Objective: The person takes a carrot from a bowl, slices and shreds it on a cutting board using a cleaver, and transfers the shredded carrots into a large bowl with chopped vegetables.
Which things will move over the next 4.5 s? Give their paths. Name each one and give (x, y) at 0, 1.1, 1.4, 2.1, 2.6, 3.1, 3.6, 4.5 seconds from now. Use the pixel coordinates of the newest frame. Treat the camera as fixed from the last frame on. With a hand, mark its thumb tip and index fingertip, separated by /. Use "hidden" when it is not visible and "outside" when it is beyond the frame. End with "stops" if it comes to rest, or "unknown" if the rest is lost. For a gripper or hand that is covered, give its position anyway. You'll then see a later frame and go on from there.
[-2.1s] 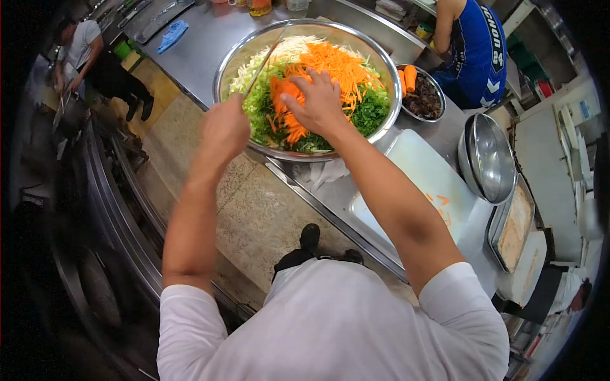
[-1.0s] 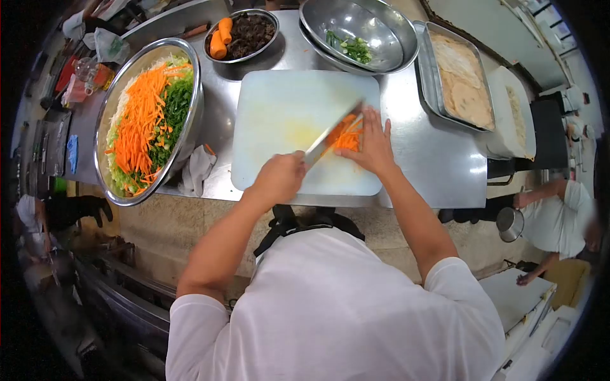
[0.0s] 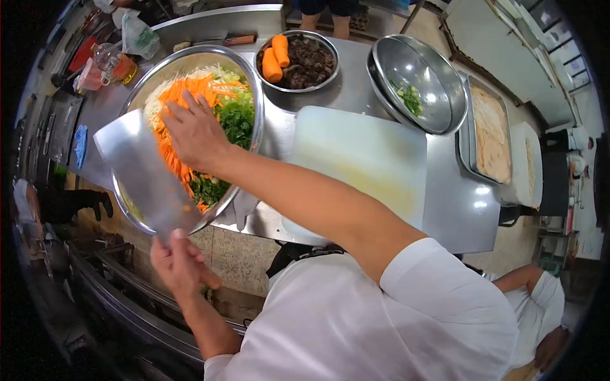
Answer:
steel cleaver with wooden handle: (145, 171) (207, 128) (263, 115) (365, 163) (373, 181) (380, 190) (377, 184) (380, 180)
peeled carrot: (280, 50) (285, 43) (317, 93) (395, 184) (390, 186) stops
left hand: (180, 226)/(181, 225) (223, 203)/(223, 200) (261, 191)/(263, 185) (340, 196)/(329, 197) (351, 220)/(345, 219) (350, 237)/(345, 237) (350, 229)/(344, 228) (350, 224)/(349, 219)
right hand: (165, 126)/(160, 99) (292, 35)/(293, 39) (333, 86)/(325, 83) (416, 180)/(409, 174) (387, 197)/(382, 183) stops

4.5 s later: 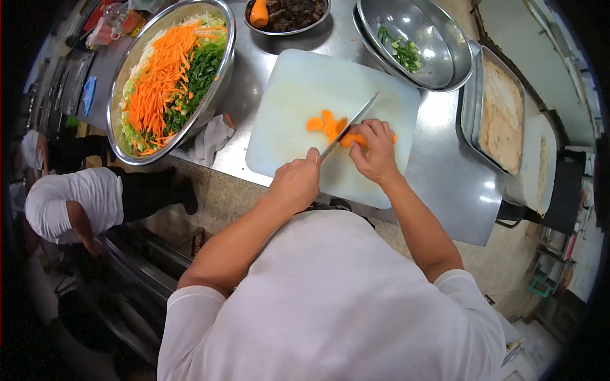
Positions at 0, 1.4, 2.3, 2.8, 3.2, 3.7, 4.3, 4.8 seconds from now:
steel cleaver with wooden handle: (350, 125) (357, 125) (366, 123) stops
left hand: (309, 169)/(309, 163) (315, 168)/(315, 162) (320, 168)/(313, 163) (315, 170)/(317, 163) (319, 173)/(310, 169) (317, 166)/(319, 159) (325, 163)/(319, 159) (327, 161)/(320, 157)
right hand: (357, 143)/(355, 130) (360, 143)/(359, 132) (364, 143)/(365, 135) (364, 144)/(364, 136) (365, 143)/(365, 134) (367, 143)/(366, 135) stops

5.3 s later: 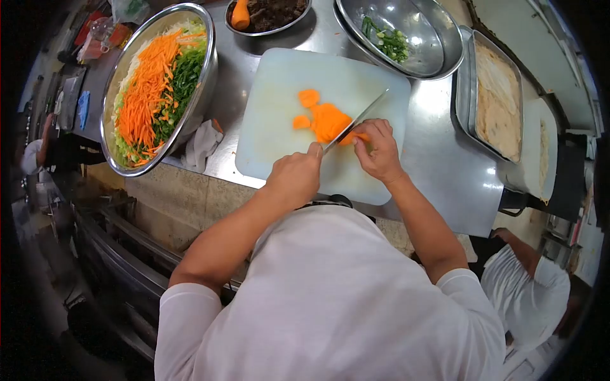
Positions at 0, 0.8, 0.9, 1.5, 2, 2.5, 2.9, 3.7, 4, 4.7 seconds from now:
steel cleaver with wooden handle: (357, 119) (358, 125) (360, 121) (362, 122) (363, 123) (365, 122) (367, 123) (358, 136) (364, 126) (364, 132)
left hand: (317, 161)/(308, 157) (320, 165)/(312, 160) (323, 159)/(315, 155) (320, 164)/(312, 158) (322, 162)/(315, 157) (324, 160)/(317, 155) (327, 161)/(318, 156) (313, 180)/(304, 175) (323, 164)/(314, 160) (321, 171)/(313, 167)
right hand: (359, 136)/(357, 129) (363, 138)/(361, 132) (363, 138)/(361, 133) (364, 137)/(364, 132) (367, 135)/(366, 129) (366, 137)/(366, 132) (365, 139)/(364, 133) (368, 136)/(368, 129) stops

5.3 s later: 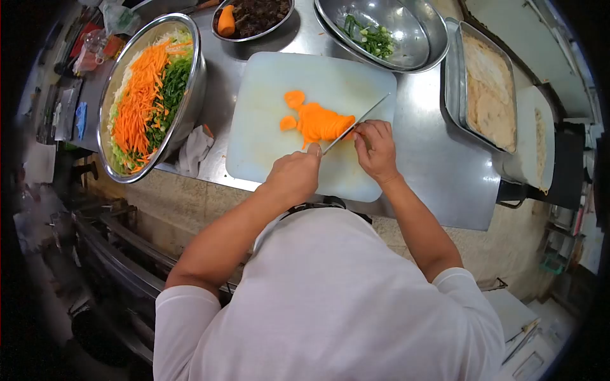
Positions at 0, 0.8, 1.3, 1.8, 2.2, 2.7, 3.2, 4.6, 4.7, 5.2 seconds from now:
right hand: (358, 133)/(359, 127) (363, 134)/(362, 128) (365, 133)/(365, 127) (366, 133)/(365, 128) (367, 133)/(367, 127) stops

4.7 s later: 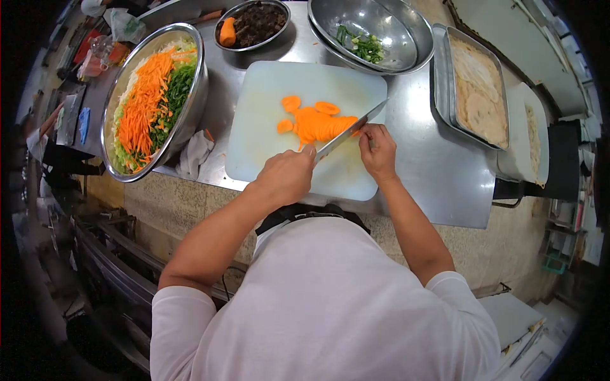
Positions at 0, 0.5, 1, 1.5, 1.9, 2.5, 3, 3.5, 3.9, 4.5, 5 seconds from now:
steel cleaver with wooden handle: (352, 129) (351, 129) (338, 131) (325, 124) (317, 120) (256, 103) (260, 113) (253, 116) (271, 124) (269, 124) (278, 124)
peeled carrot: (328, 127) (326, 126) (318, 124) (343, 129) (324, 128) (324, 128) (324, 128) (308, 125) (310, 127) (303, 133) (302, 134)
small carrot end piece: hidden hidden hidden (359, 123) (350, 108) (386, 44) stops
left hand: (310, 163)/(303, 158) (313, 163)/(305, 157) (308, 162)/(298, 159) (297, 160)/(287, 159) (295, 160)/(296, 161) (246, 150)/(247, 153) (238, 154)/(234, 151) (236, 154)/(233, 152) (250, 165)/(244, 163) (253, 168)/(248, 166) (255, 166)/(251, 162)
right hand: (363, 131)/(364, 126) (363, 133)/(363, 129) (364, 132)/(364, 123) (359, 130)/(359, 112) (354, 121)/(351, 100) (377, 47)/(372, 40) (330, 104)/(325, 97) (294, 124)/(305, 97) (307, 140)/(315, 98) (291, 149)/(304, 103) (296, 146)/(303, 117)

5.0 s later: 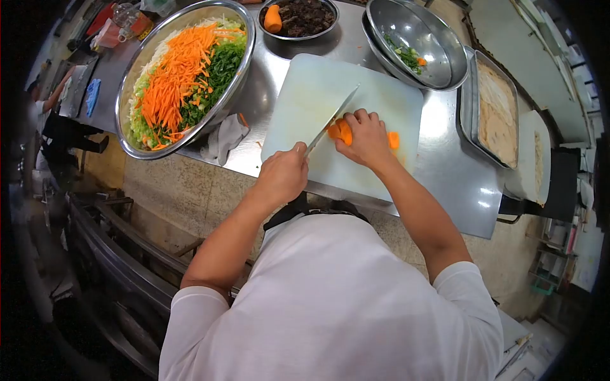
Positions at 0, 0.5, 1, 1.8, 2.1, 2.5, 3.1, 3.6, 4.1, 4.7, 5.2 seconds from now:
steel cleaver with wooden handle: (333, 119) (337, 112) (327, 108) (345, 109) (347, 112) (344, 114) (354, 106) (357, 103) stops
peeled carrot: (344, 132) (337, 135) (353, 141) (353, 134) (352, 133) (346, 134) stops
left hand: (304, 158)/(298, 153) (305, 149)/(299, 147) (300, 142)/(294, 141) (320, 146)/(315, 143) (318, 153)/(314, 151) (313, 153)/(309, 150) (318, 150)/(318, 145) (322, 147)/(321, 141) stops
right hand: (338, 143)/(348, 116) (343, 135)/(341, 127) (349, 124)/(351, 116) (344, 147)/(357, 114) (344, 143)/(355, 116) (351, 135)/(349, 123) (349, 133)/(348, 122) (348, 133)/(349, 121) (353, 133)/(352, 125) stops

